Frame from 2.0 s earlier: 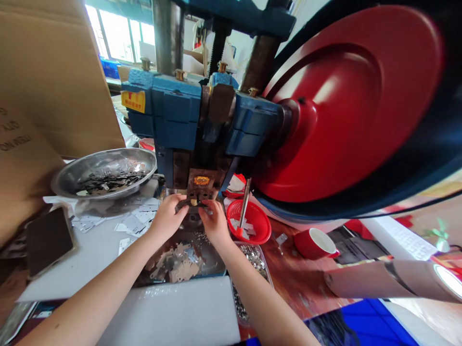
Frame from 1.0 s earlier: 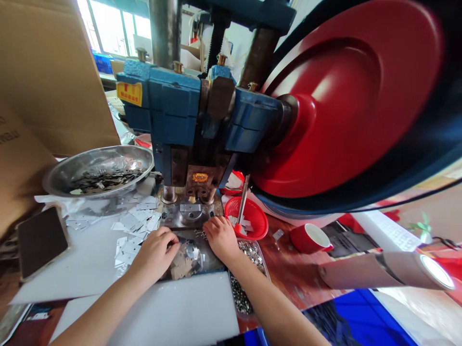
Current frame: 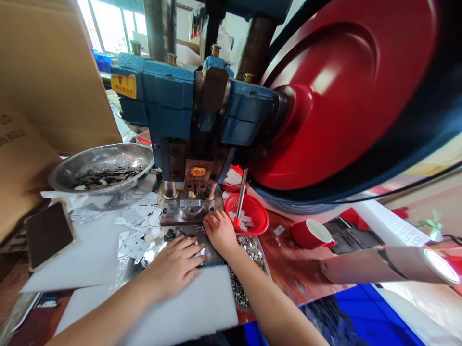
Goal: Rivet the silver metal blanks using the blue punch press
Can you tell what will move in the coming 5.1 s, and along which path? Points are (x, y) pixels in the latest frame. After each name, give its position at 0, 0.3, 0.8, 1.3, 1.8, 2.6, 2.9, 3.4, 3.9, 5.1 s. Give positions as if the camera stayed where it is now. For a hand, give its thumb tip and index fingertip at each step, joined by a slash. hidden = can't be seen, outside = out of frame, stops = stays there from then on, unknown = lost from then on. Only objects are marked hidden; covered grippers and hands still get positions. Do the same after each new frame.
small metal tab piece: hidden hidden hidden hidden hidden hidden (183, 239) (172, 229) (185, 202) (191, 200)
left hand: (199, 270)/(210, 260) (192, 260)/(198, 248) (190, 260)/(192, 249) (187, 261)/(191, 245) (189, 262)/(193, 236) (187, 260)/(190, 247) (183, 242)/(186, 246) (174, 230)/(176, 230) (184, 201)/(184, 200) (185, 198)/(188, 197)
right hand: (205, 220)/(203, 222) (204, 220)/(202, 222) (205, 219)/(202, 221) (212, 220)/(206, 217) (192, 250)/(188, 249) (192, 243)/(189, 249) (194, 233)/(192, 240) (192, 202)/(190, 204) (196, 208)/(192, 200) (188, 211)/(189, 203)

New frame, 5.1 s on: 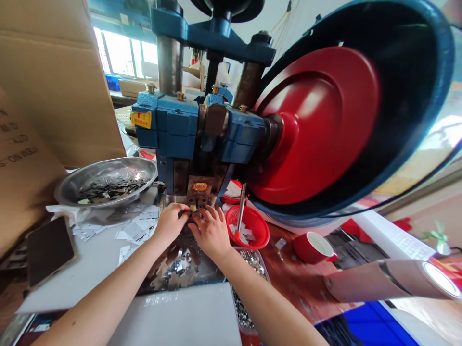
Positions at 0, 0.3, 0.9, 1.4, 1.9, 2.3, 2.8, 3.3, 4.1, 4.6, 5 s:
rectangular silver metal blank: hidden hidden hidden hidden (137, 262) (157, 237) (168, 235) (179, 234) (190, 214) stops
left hand: (186, 212)/(189, 211) (185, 209)/(187, 209) (156, 219)/(157, 217) (140, 219)/(142, 215) (138, 266)/(138, 263) (156, 240)/(165, 227) (169, 233)/(170, 218) (172, 228)/(172, 224) (188, 214)/(189, 213) (184, 216)/(185, 211) (186, 268)/(189, 254)
right hand: (190, 224)/(190, 217) (212, 223)/(208, 217) (239, 232)/(227, 231) (212, 220)/(210, 217) unknown

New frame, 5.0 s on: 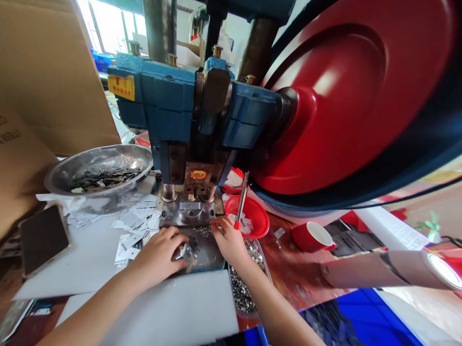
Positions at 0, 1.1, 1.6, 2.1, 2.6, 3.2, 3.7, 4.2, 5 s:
rectangular silver metal blank: (190, 206) (190, 206) (190, 206) (190, 206) (190, 206) (190, 206) (189, 205) (243, 219) hidden
rectangular silver metal blank: hidden hidden hidden hidden hidden hidden hidden (149, 245) (173, 230)
small metal tab piece: (183, 251) (173, 225) (186, 203) (191, 203) (192, 202) (198, 207) (199, 206) hidden hidden
left hand: (186, 257)/(188, 243) (173, 226)/(173, 221) (184, 201)/(186, 203) (187, 201)/(188, 200) (189, 202)/(193, 200) (161, 202)/(164, 200) (138, 241)/(143, 235) (150, 246)/(142, 252) (175, 227)/(177, 215)
right hand: (215, 224)/(210, 224) (195, 204)/(192, 206) (202, 211)/(192, 203) (201, 212)/(190, 206) (198, 212)/(191, 210) (244, 223)/(231, 214) (207, 207)/(206, 204) (234, 212)/(233, 208) (201, 215)/(197, 217)

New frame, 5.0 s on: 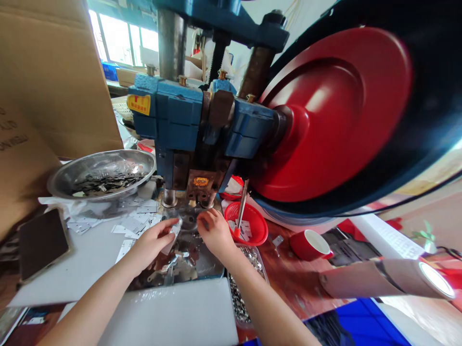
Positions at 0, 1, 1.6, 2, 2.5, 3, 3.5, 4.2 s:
rectangular silver metal blank: (173, 235) (177, 242) (185, 246) (187, 234) (191, 204) (190, 212) stops
small metal tab piece: hidden hidden (187, 303) (187, 303) (187, 303) (187, 303) (189, 306) (186, 243)
left hand: (175, 232)/(177, 220) (174, 229)/(172, 230) (179, 247)/(176, 235) (183, 233)/(183, 228) (187, 207)/(189, 202) (186, 227)/(187, 227) (184, 304)/(186, 305) (183, 244)/(185, 243)
right hand: (201, 220)/(196, 222) (190, 250)/(186, 261) (194, 250)/(186, 247) (196, 235)/(192, 234) (197, 208)/(197, 202) (209, 212)/(206, 209) (211, 233)/(207, 226) (211, 218)/(201, 213)

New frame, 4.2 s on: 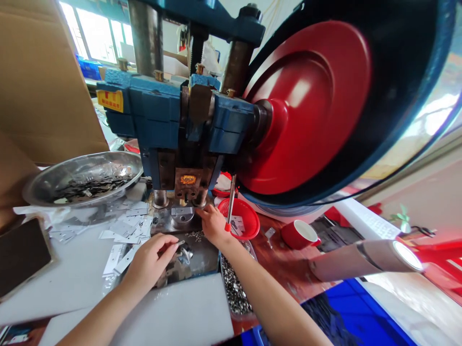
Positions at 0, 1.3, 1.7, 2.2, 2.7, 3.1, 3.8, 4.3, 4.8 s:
rectangular silver metal blank: (182, 211) (182, 211) (182, 211) (182, 211) (182, 211) (182, 211) (182, 211) (182, 212) (231, 216)
small metal tab piece: (178, 243) (169, 218) (178, 209) (181, 209) (187, 211) (187, 211) (187, 211) (193, 212) hidden
left hand: (175, 245)/(178, 243) (168, 218)/(171, 217) (176, 206)/(177, 207) (176, 208)/(179, 205) (158, 214)/(161, 213) (148, 222)/(151, 221) (124, 218)/(127, 214) (124, 236)/(124, 237) (129, 253)/(127, 257)
right hand: (203, 217)/(194, 212) (184, 210)/(181, 212) (187, 216)/(183, 208) (184, 218)/(182, 212) (231, 221)/(217, 221) (229, 226)/(225, 214) (235, 224)/(221, 217) (205, 214)/(202, 211) (227, 212)/(224, 212)

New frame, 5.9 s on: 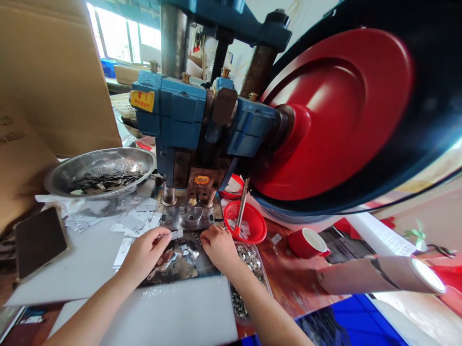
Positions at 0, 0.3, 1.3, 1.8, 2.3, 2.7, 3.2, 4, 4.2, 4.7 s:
rectangular silver metal blank: (175, 235) (175, 234) (177, 236) (182, 245) (181, 233) (182, 225) (190, 205) (190, 210) stops
left hand: (170, 235)/(169, 236) (169, 235)/(170, 237) (171, 238)/(174, 228) (181, 244)/(185, 236) (176, 225)/(178, 221) (179, 217)/(180, 214) (186, 205)/(187, 203) (168, 220)/(171, 219) (166, 243)/(170, 240) (166, 243)/(166, 246)
right hand: (204, 237)/(201, 241) (204, 236)/(201, 239) (197, 216)/(190, 208) (183, 242)/(180, 242) (194, 215)/(191, 207) (192, 221)/(190, 208) (196, 208)/(193, 205) (205, 220)/(200, 214) (208, 223)/(202, 221) (205, 228)/(202, 225)

